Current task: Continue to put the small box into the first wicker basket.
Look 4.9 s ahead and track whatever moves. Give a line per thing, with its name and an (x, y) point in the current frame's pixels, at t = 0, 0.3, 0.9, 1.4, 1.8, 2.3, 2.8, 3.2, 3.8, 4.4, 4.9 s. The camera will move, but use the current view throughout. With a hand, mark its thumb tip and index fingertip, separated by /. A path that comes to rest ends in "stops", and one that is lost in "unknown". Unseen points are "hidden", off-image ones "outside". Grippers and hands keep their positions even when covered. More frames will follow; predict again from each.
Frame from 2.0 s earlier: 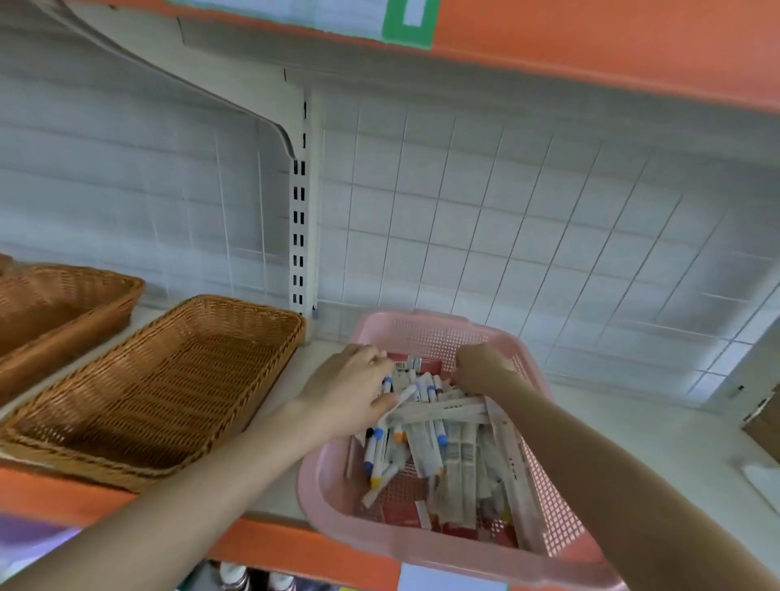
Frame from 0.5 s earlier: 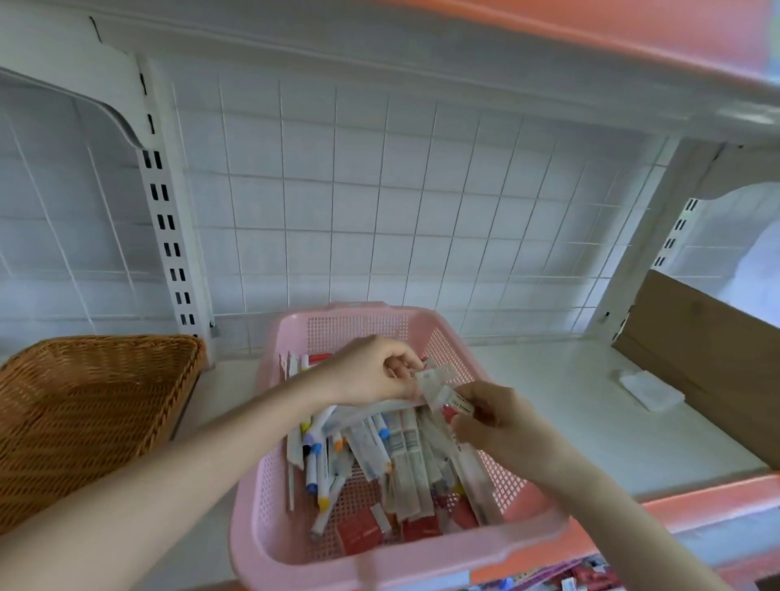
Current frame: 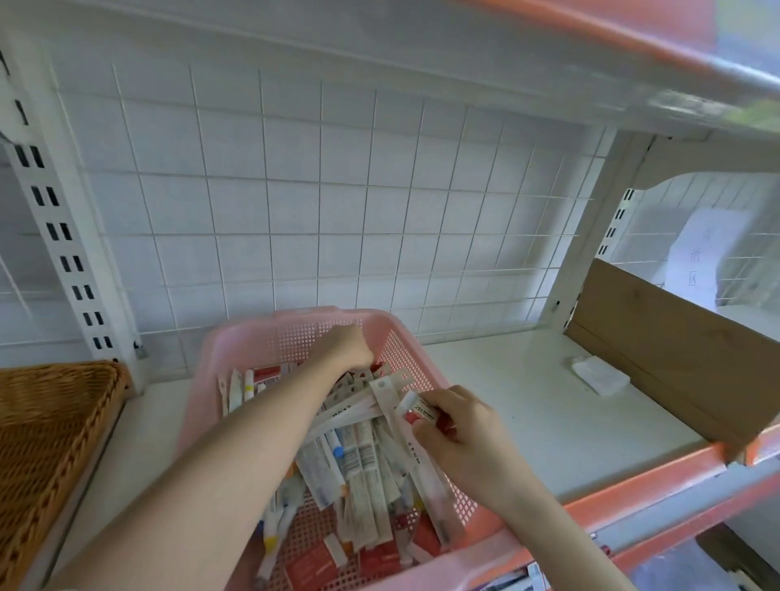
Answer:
small red and white box: (417, 411) (417, 408) (414, 433) (374, 440) outside hidden hidden hidden hidden hidden hidden
small red and white box: hidden (373, 367) (347, 340) (273, 395) outside hidden hidden hidden hidden hidden hidden
left hand: (361, 353)/(356, 358) (363, 357)/(356, 362) (334, 331)/(341, 335) (255, 372)/(272, 383) outside unknown
right hand: (416, 413)/(420, 432) (417, 414)/(432, 429) (406, 422)/(409, 425) (351, 417)/(364, 417) (160, 512)/(157, 504) unknown

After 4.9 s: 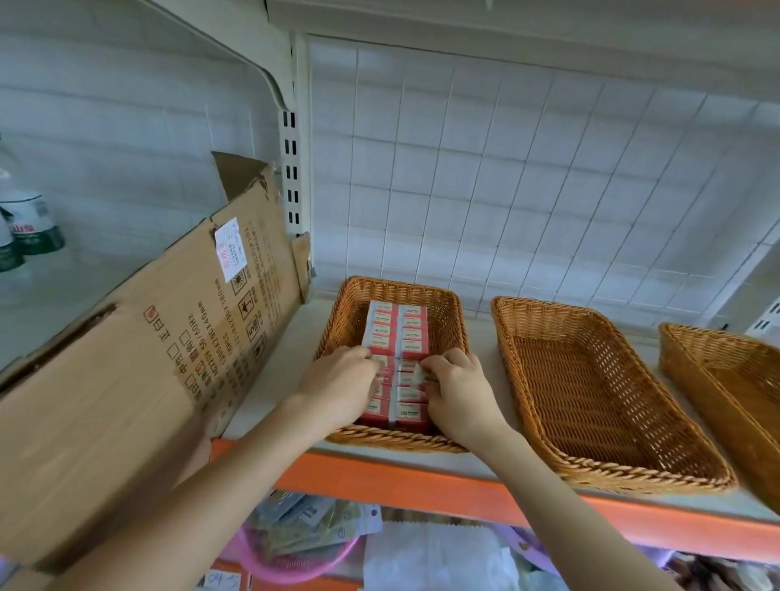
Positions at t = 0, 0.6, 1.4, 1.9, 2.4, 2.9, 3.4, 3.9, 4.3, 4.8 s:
small red and white box: (425, 372) (423, 376) (409, 360) (404, 364) (403, 359) (402, 357) (435, 372) (471, 388) hidden hidden
small red and white box: (381, 363) (383, 368) (379, 360) (377, 360) (376, 358) (371, 353) (402, 368) (439, 385) hidden hidden
left hand: (376, 370)/(385, 356) (383, 378)/(389, 350) (386, 382)/(385, 350) (387, 381)/(384, 349) (388, 383)/(382, 353) (385, 375)/(379, 355) (436, 363)/(432, 347) outside/(752, 452) outside outside
right hand: (431, 373)/(420, 353) (431, 380)/(420, 359) (415, 365)/(406, 344) (414, 358)/(410, 353) (410, 356)/(412, 349) (412, 352)/(415, 346) (506, 387)/(512, 357) outside outside outside

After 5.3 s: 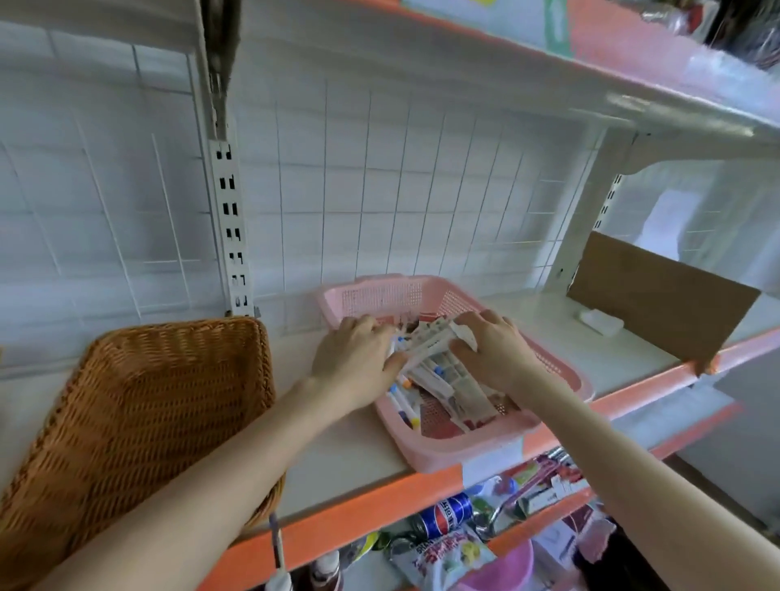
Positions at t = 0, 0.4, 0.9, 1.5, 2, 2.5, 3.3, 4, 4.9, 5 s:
small red and white box: hidden hidden hidden (447, 303) (472, 308) (474, 308) (478, 295) (355, 371) outside outside
small red and white box: hidden hidden hidden hidden hidden hidden (410, 321) (238, 407) outside outside
left hand: (405, 346)/(391, 327) (384, 331)/(369, 323) (376, 337)/(368, 331) (386, 327)/(379, 325) (423, 308)/(425, 316) (428, 315)/(434, 318) (428, 310)/(420, 302) (262, 425)/(245, 368) outside outside
right hand: (453, 335)/(452, 313) (430, 307)/(424, 306) (421, 313)/(423, 318) (455, 279)/(446, 291) (483, 309)/(476, 301) (482, 309)/(476, 299) (479, 308)/(475, 289) (346, 399)/(329, 353) outside outside

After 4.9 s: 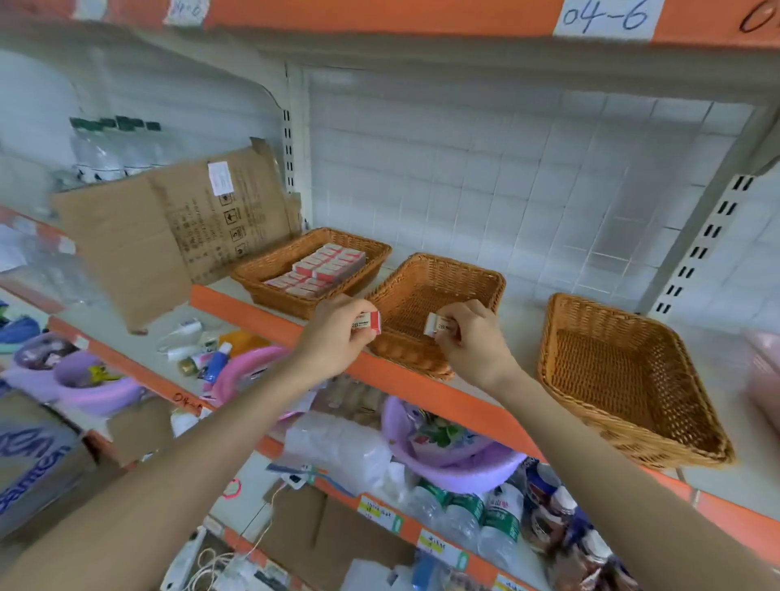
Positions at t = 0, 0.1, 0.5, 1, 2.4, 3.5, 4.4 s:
small red and white box: (440, 325) (413, 304) (355, 255) (341, 258) (311, 265) (305, 275) (305, 274)
small red and white box: (367, 320) (344, 305) (295, 259) (298, 269) (293, 270) stops
left hand: (369, 330)/(374, 315) (346, 314)/(350, 301) (300, 266)/(304, 253) (305, 275)/(312, 264) (298, 269)/(302, 268) (297, 269)/(300, 270) (298, 270)/(291, 272)
right hand: (441, 330)/(439, 311) (416, 310)/(414, 297) (360, 262)/(359, 257) (347, 263)/(347, 256) (318, 271)/(330, 260) (311, 276)/(322, 273) (314, 275)/(324, 273)

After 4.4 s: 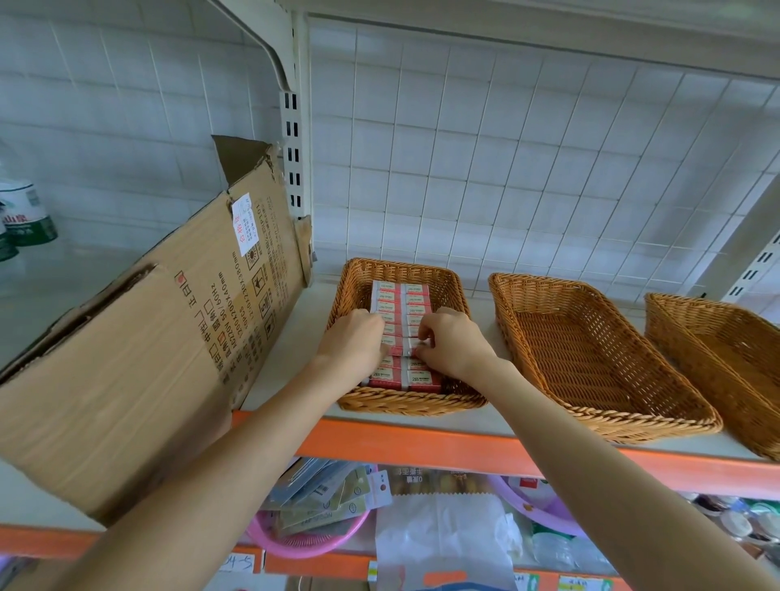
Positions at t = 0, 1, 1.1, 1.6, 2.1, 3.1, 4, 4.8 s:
small red and white box: (412, 347) (433, 351) (433, 351) hidden hidden hidden hidden hidden
left hand: (380, 339)/(374, 345) (625, 364)/(597, 337) (694, 387)/(660, 354) outside outside outside outside outside
right hand: (414, 343)/(420, 334) (690, 384)/(690, 362) (769, 412)/(766, 389) outside outside outside outside outside

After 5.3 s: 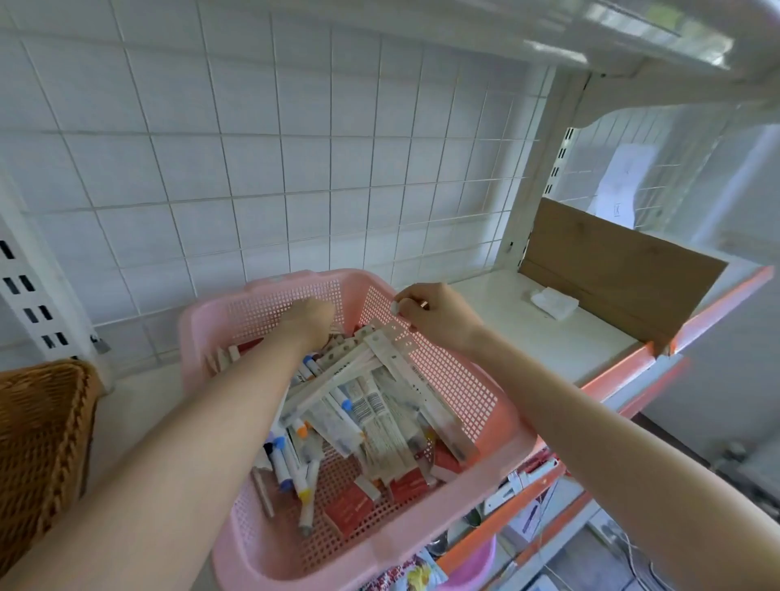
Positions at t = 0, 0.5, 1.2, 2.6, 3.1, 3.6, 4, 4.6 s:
small red and white box: (399, 306) (387, 319) (348, 379) hidden hidden hidden hidden hidden
small red and white box: hidden (330, 310) (268, 397) hidden hidden hidden hidden hidden
left hand: (313, 326)/(321, 332) (309, 320)/(312, 325) (263, 411)/(254, 374) unknown
right hand: (401, 298)/(391, 307) (389, 317)/(390, 320) (333, 396)/(334, 355) unknown

